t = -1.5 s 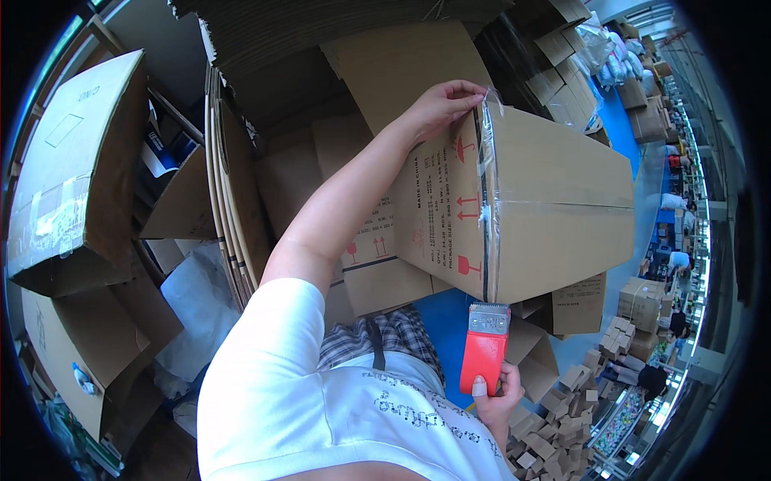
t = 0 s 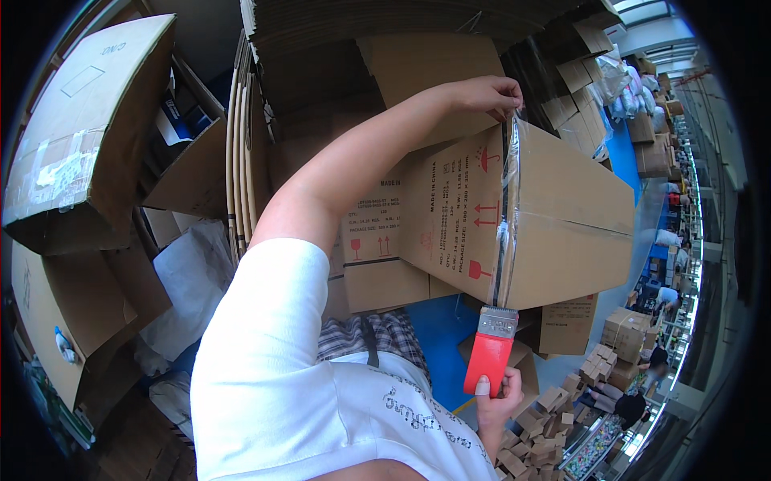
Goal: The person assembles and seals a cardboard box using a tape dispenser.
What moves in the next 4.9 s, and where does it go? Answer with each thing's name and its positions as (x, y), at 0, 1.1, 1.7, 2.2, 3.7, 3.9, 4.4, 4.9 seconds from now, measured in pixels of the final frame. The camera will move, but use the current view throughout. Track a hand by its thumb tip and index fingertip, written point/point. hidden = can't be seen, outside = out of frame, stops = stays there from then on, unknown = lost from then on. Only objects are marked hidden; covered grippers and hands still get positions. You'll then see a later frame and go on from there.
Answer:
large cardboard box with red symbols: (518, 210) (518, 210) (518, 210) (518, 210) (527, 222) (526, 220) (524, 223) (525, 232)
left hand: (523, 104)/(519, 111) (530, 107)/(518, 114) (518, 117)/(508, 125) (518, 126)/(496, 131) (525, 112)/(520, 103) (528, 158)/(528, 124) (524, 163)/(511, 121) (529, 186)/(503, 131)

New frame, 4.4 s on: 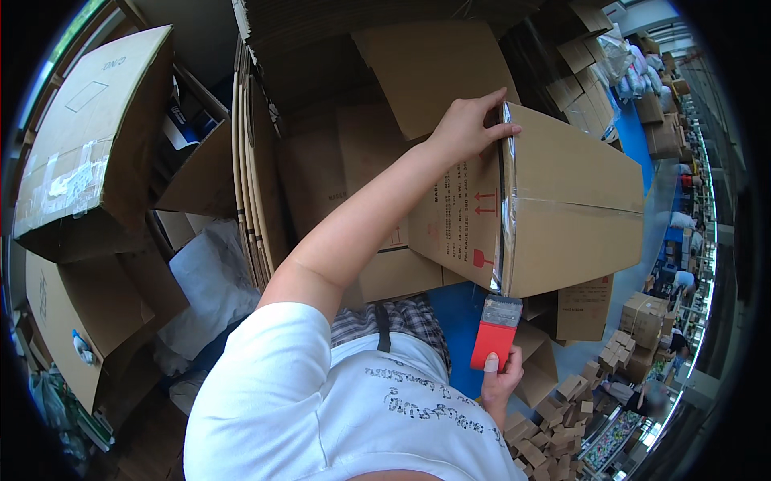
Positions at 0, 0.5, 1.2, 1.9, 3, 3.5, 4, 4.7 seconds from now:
large cardboard box with red symbols: (524, 198) (525, 207) (538, 207) (544, 253) (505, 262) (552, 265) (538, 235) (532, 198)
red tape dispenser: (496, 334) (500, 333) (495, 332) (491, 363) (499, 341) (493, 367) (485, 349) (520, 314)
left hand: (519, 139)/(504, 99) (526, 161)/(497, 109) (558, 230)/(572, 204) (540, 227)/(561, 201) (544, 223)/(563, 199) (517, 203)/(524, 189) (456, 287)/(488, 262) unknown
right hand: (491, 352)/(499, 345) (493, 352)/(501, 344) (491, 351)/(496, 343) (493, 379)/(499, 382) (516, 341)/(512, 359) (512, 357)/(517, 352) (505, 315)/(504, 302) (528, 287)/(546, 276)

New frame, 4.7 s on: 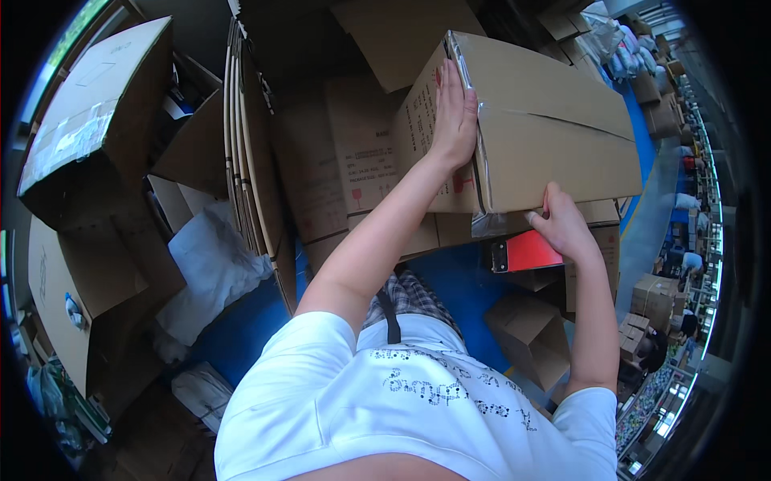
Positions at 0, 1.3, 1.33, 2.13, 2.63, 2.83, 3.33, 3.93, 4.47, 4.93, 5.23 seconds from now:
large cardboard box with red symbols: (518, 120) (523, 148) (523, 148) (523, 148) (523, 148) (523, 148) (521, 155) (522, 157) (514, 151) (514, 147) (523, 146)
red tape dispenser: (525, 251) (522, 280) (518, 286) (495, 278) (499, 270) (499, 269) (494, 257) (497, 244) (494, 246) (491, 247) (507, 247)
right hand: (530, 219)/(548, 206) (526, 240)/(537, 228) (522, 246)/(531, 233) (511, 237)/(519, 232) (513, 229)/(521, 226) (512, 227)/(519, 223) (509, 221)/(513, 220) (497, 218)/(523, 203) (488, 215)/(521, 188) (499, 221)/(527, 188) (505, 215)/(527, 188)

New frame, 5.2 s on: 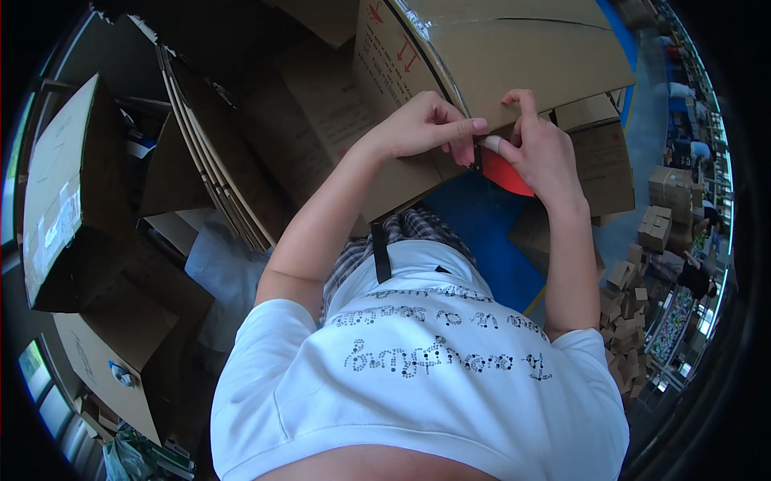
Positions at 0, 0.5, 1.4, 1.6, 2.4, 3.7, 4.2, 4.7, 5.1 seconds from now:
large cardboard box with red symbols: (488, 58) (514, 49) (517, 38) (542, 45) (549, 51) (567, 50) (556, 42) (560, 30) (550, 29)
red tape dispenser: (504, 170) (530, 162) (532, 154) (533, 160) (510, 168) (544, 215) (447, 165) hidden hidden
left hand: (488, 131)/(470, 159) (447, 72)/(444, 117) outside outside (575, 7)/outside (556, 66)/(546, 47) (512, 91)/(502, 44) (514, 56)/(515, 35) (545, 69)/(545, 52)
right hand: (492, 136)/(508, 101) (488, 138)/(497, 107) (477, 126)/(483, 120) (475, 129)/(480, 123) (460, 148)/(468, 132) (549, 201)/(546, 196) (465, 180)/(455, 180) (589, 114)/(588, 100) (558, 58)/(551, 36)

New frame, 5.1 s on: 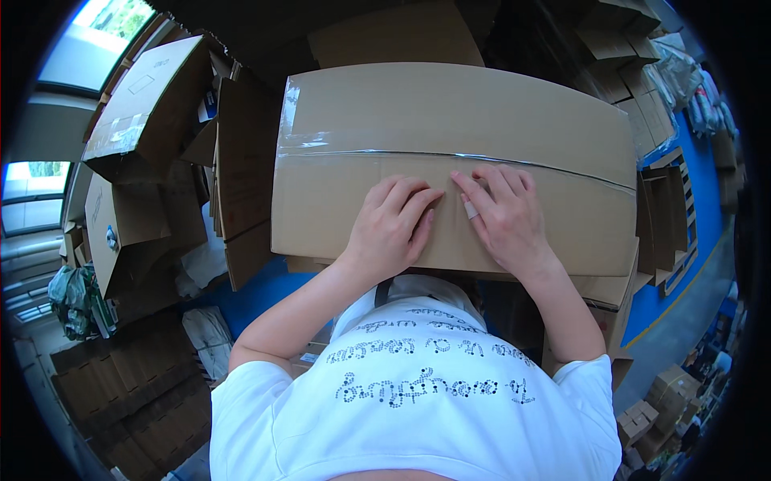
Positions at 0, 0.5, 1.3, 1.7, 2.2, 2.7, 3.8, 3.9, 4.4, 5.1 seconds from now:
large cardboard box with red symbols: (452, 166) (437, 169) (447, 173) (465, 177) (468, 178) (460, 178) (446, 187) (444, 189) (428, 181) (467, 177)
left hand: (429, 214)/(438, 194) (431, 220)/(443, 185) (419, 192)/(425, 179) (424, 166)/(422, 160) (425, 166)/(431, 164) (427, 157)/(431, 158) (411, 241)/(430, 224) (405, 221)/(424, 195) (429, 231)/(411, 164) (442, 200)/(444, 144)
right hand: (475, 205)/(464, 176) (464, 209)/(464, 180) (466, 219)/(458, 183) (456, 218)/(456, 187) (456, 221)/(455, 193) (468, 222)/(468, 199) (458, 207)/(460, 164) (454, 210)/(456, 166) (449, 213)/(458, 156) (525, 211)/(546, 167)

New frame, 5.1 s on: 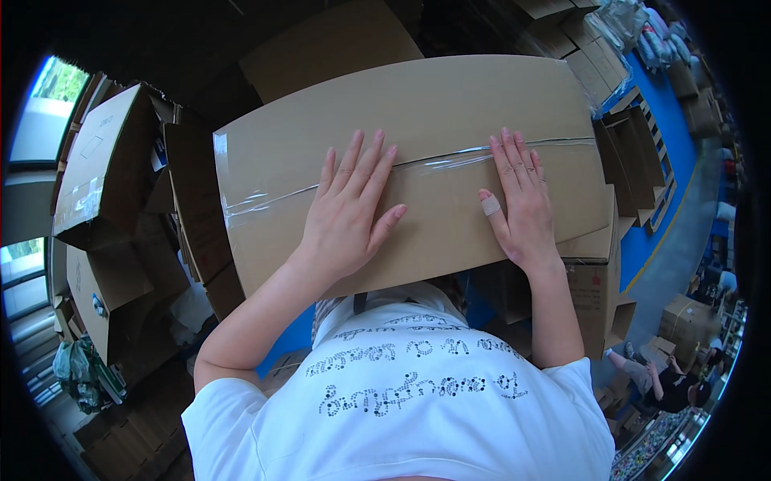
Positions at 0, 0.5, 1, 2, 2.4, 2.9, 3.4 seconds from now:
large cardboard box with red symbols: (416, 172) (431, 165) (440, 168) (443, 167) (434, 169) (424, 170) (433, 172)
left hand: (394, 201)/(384, 145) (442, 176)/(456, 135) (438, 170)/(459, 154) (442, 171)/(449, 166) (428, 181)/(441, 126) (431, 206)/(449, 148) (422, 210)/(446, 158)
right hand: (485, 191)/(496, 141) (519, 192)/(519, 170) (489, 206)/(488, 177) (486, 201)/(485, 175) (486, 181)/(492, 137) (477, 188)/(483, 143) (469, 201)/(463, 155)

